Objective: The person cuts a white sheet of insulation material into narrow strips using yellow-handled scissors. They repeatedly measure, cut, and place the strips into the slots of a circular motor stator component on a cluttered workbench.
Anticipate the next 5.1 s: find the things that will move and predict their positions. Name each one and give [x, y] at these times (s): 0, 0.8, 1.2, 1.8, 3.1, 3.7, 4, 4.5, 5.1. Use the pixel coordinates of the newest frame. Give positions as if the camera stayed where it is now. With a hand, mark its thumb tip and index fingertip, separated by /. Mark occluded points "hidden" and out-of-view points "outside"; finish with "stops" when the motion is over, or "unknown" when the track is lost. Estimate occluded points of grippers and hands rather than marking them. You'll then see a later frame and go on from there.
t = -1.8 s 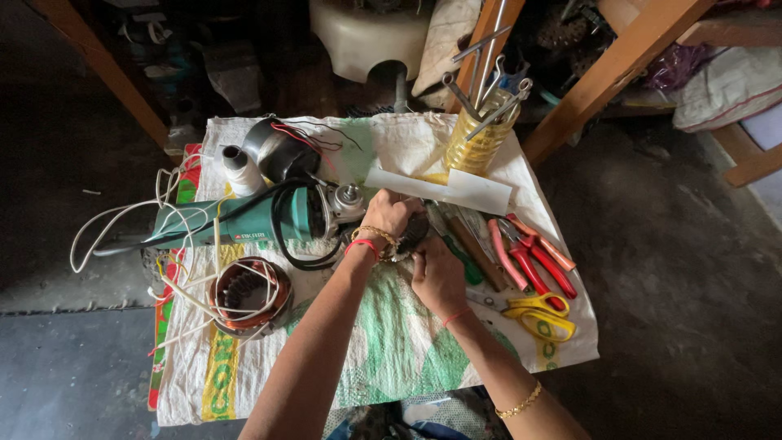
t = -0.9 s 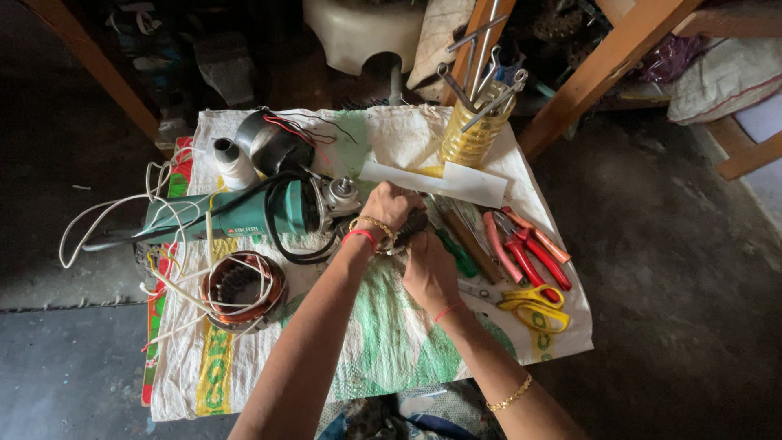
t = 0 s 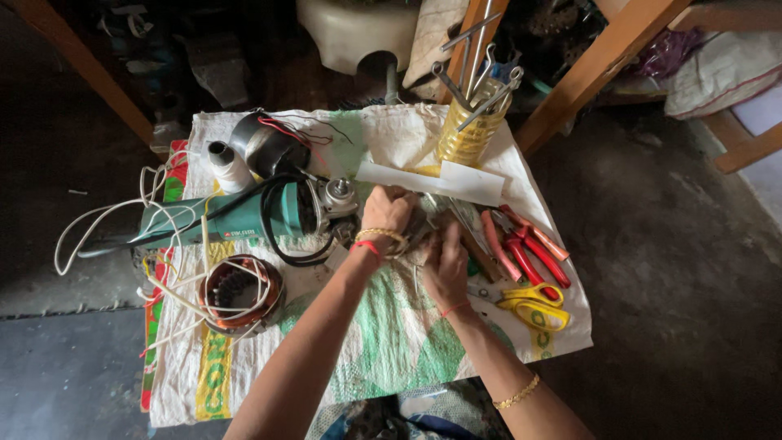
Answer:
small brown stator with white slot liners: [412, 229] [412, 229] [411, 220] [414, 213] [417, 225] [395, 233] [393, 234] [384, 234] [384, 234]
left hand: [410, 200]/[411, 197] [414, 214]/[418, 195] [403, 178]/[398, 166] [406, 172]/[397, 171] [415, 225]/[426, 208] [405, 233]/[412, 209] [403, 233]/[408, 214] [346, 210]/[348, 191] [356, 269]/[350, 269]
right hand: [436, 234]/[437, 225] [450, 227]/[448, 217] [445, 236]/[447, 218] [445, 235]/[447, 217] [459, 229]/[457, 221] [452, 229]/[452, 221] [450, 229]/[449, 222] [448, 232]/[449, 219] [442, 232]/[445, 221]

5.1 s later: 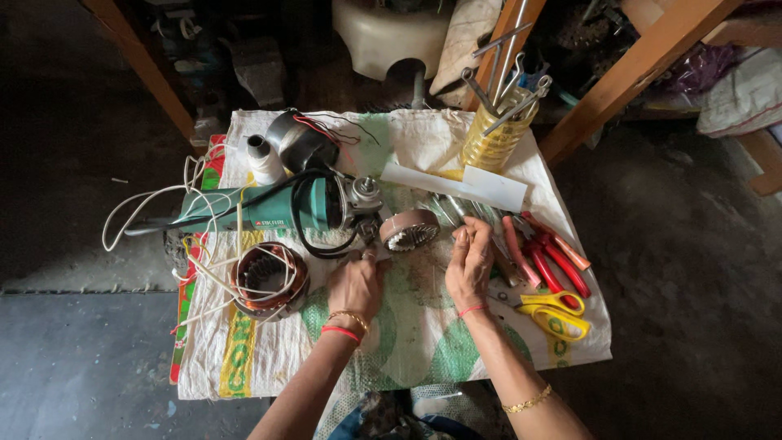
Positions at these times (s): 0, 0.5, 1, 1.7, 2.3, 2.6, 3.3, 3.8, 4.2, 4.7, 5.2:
white insulation sheet: [462, 187] [462, 187] [441, 184] [462, 175] [470, 255] [483, 264] [444, 293] [453, 282] [476, 204] [475, 192] [464, 184]
small white insulation piece: hidden hidden hidden hidden [395, 258] [402, 262] [404, 289] [411, 293] [451, 268] [458, 276] [453, 270]
left hand: [377, 263]/[371, 263] [362, 278]/[366, 259] [379, 273]/[378, 264] [364, 255]/[364, 247] [393, 265]/[393, 266] [397, 264]/[398, 267] [400, 286]/[398, 293] [407, 287]/[408, 289] [441, 270]/[441, 273] [458, 269]/[458, 256] [451, 262]/[454, 263]
right hand: [463, 231]/[467, 221] [443, 240]/[446, 239] [450, 187]/[446, 169] [477, 169]/[485, 168] [483, 246]/[484, 244] [504, 254]/[499, 251] [464, 285]/[454, 281] [460, 292]/[457, 295] [485, 222]/[487, 230] [485, 202]/[486, 210] [456, 268]/[454, 258]

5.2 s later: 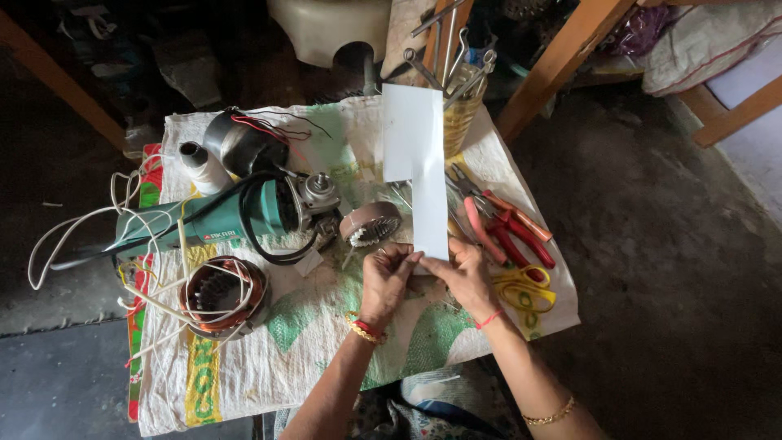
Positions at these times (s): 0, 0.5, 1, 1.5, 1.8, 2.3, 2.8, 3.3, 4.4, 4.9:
white insulation sheet: [423, 171] [425, 169] [425, 172] [423, 176] [416, 175] [415, 175] [392, 172] [393, 169] [396, 171] [408, 172]
yellow-handled scissors: [516, 287] [516, 287] [516, 287] [516, 287] [516, 287] [516, 287] [494, 284] [496, 291] [490, 365] [460, 320]
small white insulation piece: [420, 260] [423, 256] [423, 253] [425, 259] [422, 259] [422, 260] [414, 246] [414, 244] [421, 243] hidden
right hand: [423, 259]/[420, 248] [436, 246]/[434, 253] [429, 260]/[430, 247] [431, 259]/[434, 248] [430, 262]/[433, 249] [430, 258]/[434, 247] [501, 281]/[498, 264] [521, 308]/[501, 267] [483, 370]/[484, 349] [466, 326]/[457, 330]

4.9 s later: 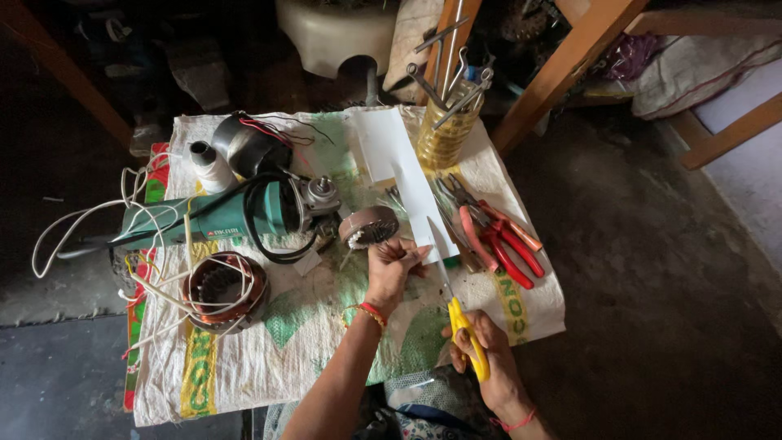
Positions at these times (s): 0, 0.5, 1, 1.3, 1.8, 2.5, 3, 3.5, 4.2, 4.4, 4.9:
white insulation sheet: [407, 180] [402, 182] [400, 180] [401, 178] [399, 184] [409, 201] [400, 198] [408, 198] [404, 202] [403, 206] [405, 209]
yellow-handled scissors: [457, 312] [452, 309] [450, 307] [451, 306] [456, 310] [462, 310] [458, 322] [451, 323] [453, 322] [447, 324] [446, 318]
left hand: [425, 248]/[422, 254] [420, 247]/[416, 252] [422, 248]/[416, 255] [423, 247]/[420, 253] [424, 248]/[421, 255] [409, 258]/[412, 261] [418, 245]/[415, 240] [423, 257]/[422, 248] [419, 253]/[418, 247] [414, 248]/[411, 244] [418, 255]/[414, 235]
right hand: [459, 328]/[451, 332] [456, 322]/[452, 327] [462, 321]/[450, 322] [464, 324]/[453, 325] [459, 331]/[458, 332] [466, 330]/[468, 332] [463, 345]/[465, 342] [454, 350]/[458, 343] [451, 347]/[457, 342] [447, 352]/[454, 345] [445, 341]/[452, 336]

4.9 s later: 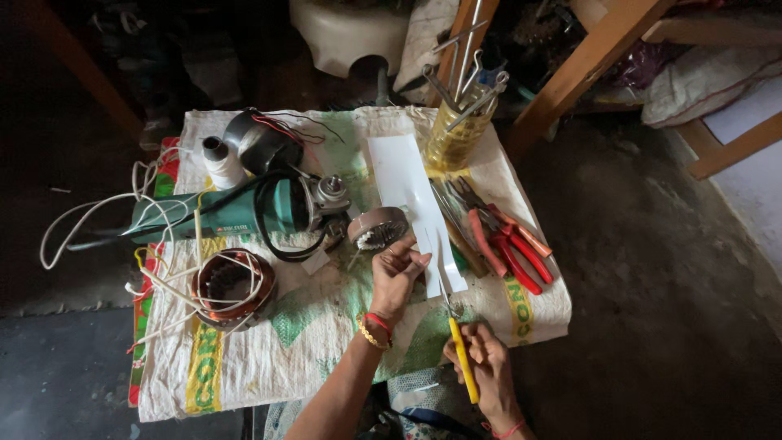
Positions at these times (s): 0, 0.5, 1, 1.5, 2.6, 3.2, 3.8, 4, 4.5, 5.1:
white insulation sheet: [415, 211] [419, 215] [418, 217] [425, 229] [414, 237] [410, 236] [422, 243] [426, 247] stops
left hand: [427, 257]/[423, 238] [428, 260]/[425, 240] [421, 253]/[422, 242] [423, 260]/[421, 253] [428, 261]/[420, 268] [422, 258]/[421, 271] [430, 262]/[424, 278] [422, 254]/[422, 266] [425, 260]/[422, 274] [419, 251]/[423, 259]
right hand: [452, 345]/[459, 340] [445, 342]/[459, 335] [448, 348]/[457, 347] [443, 356]/[452, 347] [447, 355]/[454, 341] [458, 354]/[462, 351] [461, 352]/[465, 343] [462, 356]/[468, 349] [451, 348]/[445, 361] [455, 347]/[453, 349]

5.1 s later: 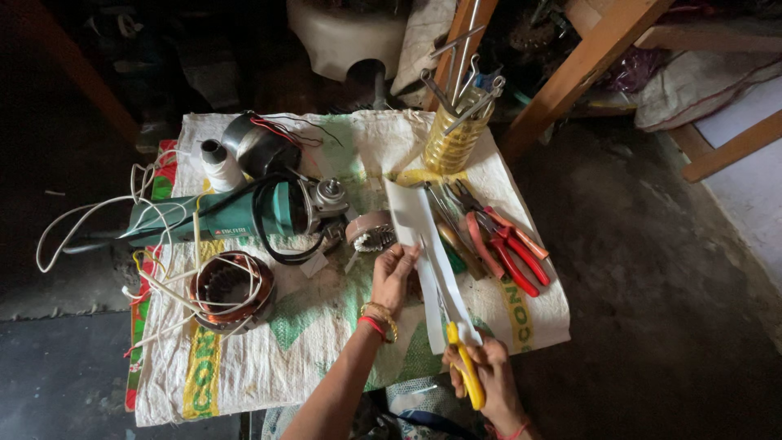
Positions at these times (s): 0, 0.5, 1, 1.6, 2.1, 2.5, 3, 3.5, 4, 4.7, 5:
white insulation sheet: [426, 251] [421, 252] [425, 254] [426, 253] [436, 231] [436, 247] [425, 250] [435, 260] [438, 231] [426, 207] [424, 202]
yellow-handled scissors: [452, 329] [449, 321] [444, 313] [444, 313] [505, 390] [491, 292] [484, 293] [454, 243] stops
small white insulation piece: hidden hidden hidden hidden hidden hidden [377, 280] [377, 280] [383, 268] [397, 267] [394, 266]
left hand: [416, 252]/[419, 259] [426, 262]/[423, 272] [427, 265]/[423, 280] [425, 265]/[425, 275] [425, 249]/[424, 242] [418, 259]/[423, 244] [403, 321]/[391, 300] [396, 324]/[402, 306] [387, 301]/[386, 286] [387, 277]/[381, 272] [384, 277]/[385, 268]
right hand: [453, 347]/[450, 350] [442, 344]/[447, 347] [439, 334]/[440, 339] [441, 331]/[439, 346] [531, 409]/[505, 399] [488, 313]/[489, 302] [476, 308]/[495, 289] [423, 252]/[418, 235] [382, 265]/[388, 267] [411, 258]/[411, 254] [405, 257]/[406, 253]

